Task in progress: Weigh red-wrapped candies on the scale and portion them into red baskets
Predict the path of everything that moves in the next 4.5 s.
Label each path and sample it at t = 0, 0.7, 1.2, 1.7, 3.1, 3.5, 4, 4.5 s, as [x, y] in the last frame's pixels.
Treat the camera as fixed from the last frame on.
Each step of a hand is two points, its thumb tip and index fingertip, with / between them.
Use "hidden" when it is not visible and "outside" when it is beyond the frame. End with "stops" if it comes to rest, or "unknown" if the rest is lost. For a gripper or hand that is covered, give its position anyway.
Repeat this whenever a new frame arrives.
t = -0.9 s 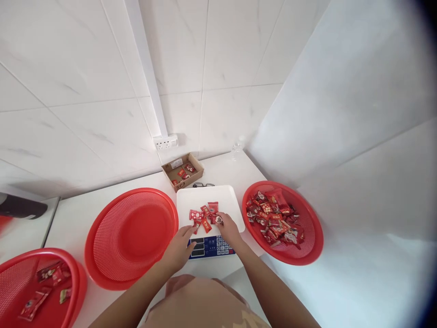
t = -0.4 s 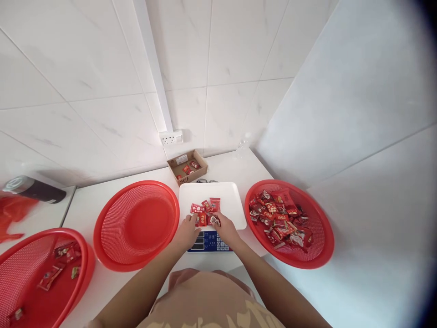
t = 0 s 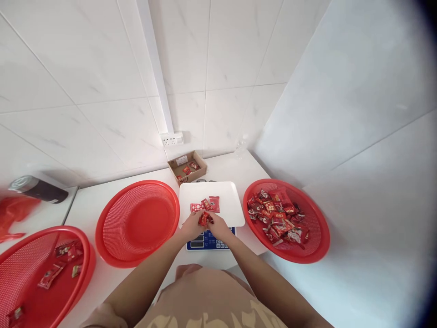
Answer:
handful of red candies: [206, 220] [158, 212] [150, 227] stops
bunch of red candy packets: [206, 205] [206, 205] [206, 206] [210, 208] [161, 213] stops
left hand: [206, 228]/[204, 211] [161, 212]/[162, 201] [199, 214]/[204, 202] [206, 207]/[204, 203] [151, 211]/[150, 211] [155, 216]/[148, 212] [145, 216]/[145, 217] [149, 219]/[148, 218]
right hand: [208, 222]/[202, 213] [218, 211]/[217, 200] [217, 212]/[210, 203] [222, 208]/[220, 206] [256, 209]/[254, 203] [214, 187]/[213, 182] [198, 180]/[199, 182] [198, 180]/[201, 181]

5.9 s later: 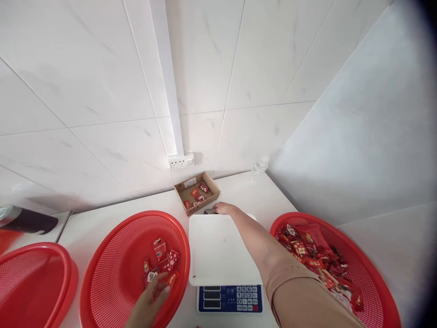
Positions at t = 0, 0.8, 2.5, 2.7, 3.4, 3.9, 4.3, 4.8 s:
small cardboard box: [197, 193] [211, 189] [219, 196] stops
small red patterned candy packet: hidden hidden hidden [302, 266] [245, 255] stops
red packet with yellow stripes: hidden hidden hidden hidden hidden [325, 281] [248, 314] [227, 284]
left hand: [170, 286]/[167, 275] [169, 293]/[167, 280] [211, 300]/[203, 284] [217, 300]/[210, 284] unknown
right hand: [213, 212]/[212, 211] [224, 200]/[224, 202] [308, 285]/[303, 276] [303, 272]/[298, 262] [315, 294]/[323, 272] [339, 279]/[328, 268] [262, 310]/[249, 291] [241, 282]/[236, 274]

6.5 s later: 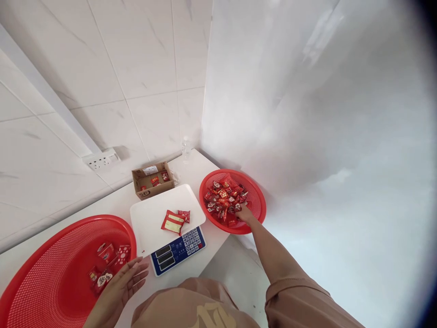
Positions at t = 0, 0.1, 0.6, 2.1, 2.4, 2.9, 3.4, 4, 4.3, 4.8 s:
red packet with yellow stripes: [173, 222] [173, 222] [173, 222] [173, 222] [173, 222] [173, 222] [173, 222] [173, 222] [172, 222] [160, 216]
handful of red-wrapped candies: [238, 209] [242, 207] [209, 213] [192, 220] [179, 202] [179, 202] [179, 202] [179, 202] [179, 202] [176, 206]
small red candy: hidden hidden hidden [184, 231] [183, 239] [195, 272] [194, 247] [193, 221] hidden hidden
left hand: [141, 263]/[142, 257] [141, 263]/[143, 256] [175, 243]/[175, 237] [167, 237]/[159, 232] [167, 238]/[162, 233] [164, 243]/[162, 238] [166, 261]/[165, 260] [167, 238]/[162, 234] [173, 227]/[165, 221] [162, 224]/[158, 216]
right hand: [234, 214]/[234, 207] [236, 210]/[238, 204] [204, 216]/[206, 207] [188, 225]/[188, 216] [189, 226]/[189, 217] [203, 257]/[200, 254] [191, 272]/[194, 274] [192, 226]/[188, 217] [178, 229]/[180, 210] [182, 209]/[174, 202]

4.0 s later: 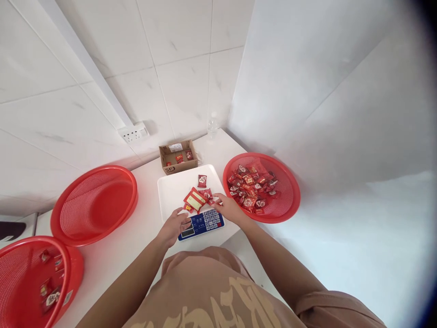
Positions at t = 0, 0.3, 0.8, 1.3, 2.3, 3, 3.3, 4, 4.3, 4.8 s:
red plastic basket: [95, 205] [95, 205] [95, 205] [95, 205] [95, 205] [95, 205] [98, 208] [105, 217] [113, 226] [113, 228]
red packet with yellow stripes: [195, 200] [194, 198] [183, 191] [183, 192] [183, 192] [183, 192] [183, 192] [183, 192] [182, 192] [132, 202]
handful of red-wrapped candies: [202, 180] [202, 180] [199, 184] [195, 191] stops
red and orange candy: hidden hidden hidden [217, 222] [196, 219] [189, 209] [189, 209] [189, 209] [189, 209] hidden
left hand: [190, 211]/[185, 207] [195, 202]/[188, 196] [186, 198]/[182, 191] [191, 228]/[192, 225] [189, 224]/[187, 224] [137, 219]/[136, 215] unknown
right hand: [213, 204]/[211, 195] [200, 205]/[203, 188] [204, 188]/[197, 180] [213, 220]/[210, 207] [196, 219]/[197, 220] [202, 209]/[196, 205] [199, 209]/[194, 204] [209, 205]/[205, 199] [191, 190]/[193, 192] [163, 203]/[161, 191]

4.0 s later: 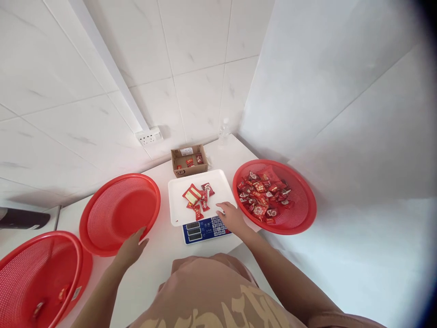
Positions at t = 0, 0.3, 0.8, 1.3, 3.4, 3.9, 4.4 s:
red plastic basket: [120, 214] [127, 223] [128, 225] [127, 221] stops
red packet with yellow stripes: [193, 195] [192, 195] [145, 201] stops
handful of red-wrapped candies: [206, 195] [206, 195] [206, 195] [199, 198] [130, 231] stops
left hand: [146, 237]/[145, 227] [151, 249]/[154, 236] [154, 251]/[159, 237] [156, 250]/[161, 237] unknown
right hand: [217, 210]/[214, 204] [201, 194]/[202, 195] [173, 205]/[172, 193] [191, 211]/[192, 198] [258, 199]/[271, 192] [256, 205]/[262, 195] unknown

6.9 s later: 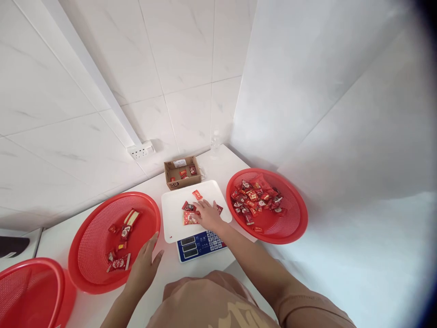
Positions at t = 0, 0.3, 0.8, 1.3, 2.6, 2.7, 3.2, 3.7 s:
left hand: [159, 249]/[158, 236] [158, 250]/[156, 237] [159, 251]/[156, 239] [160, 248]/[158, 235] [152, 257]/[150, 243] [152, 257]/[151, 242] [152, 260]/[150, 246] [153, 263]/[151, 247]
right hand: [193, 214]/[193, 203] [217, 215]/[213, 207] [250, 208]/[248, 206] [259, 227]/[261, 225] [212, 213]/[210, 205] [209, 219]/[207, 209] [223, 217]/[219, 212] [233, 225]/[232, 211]

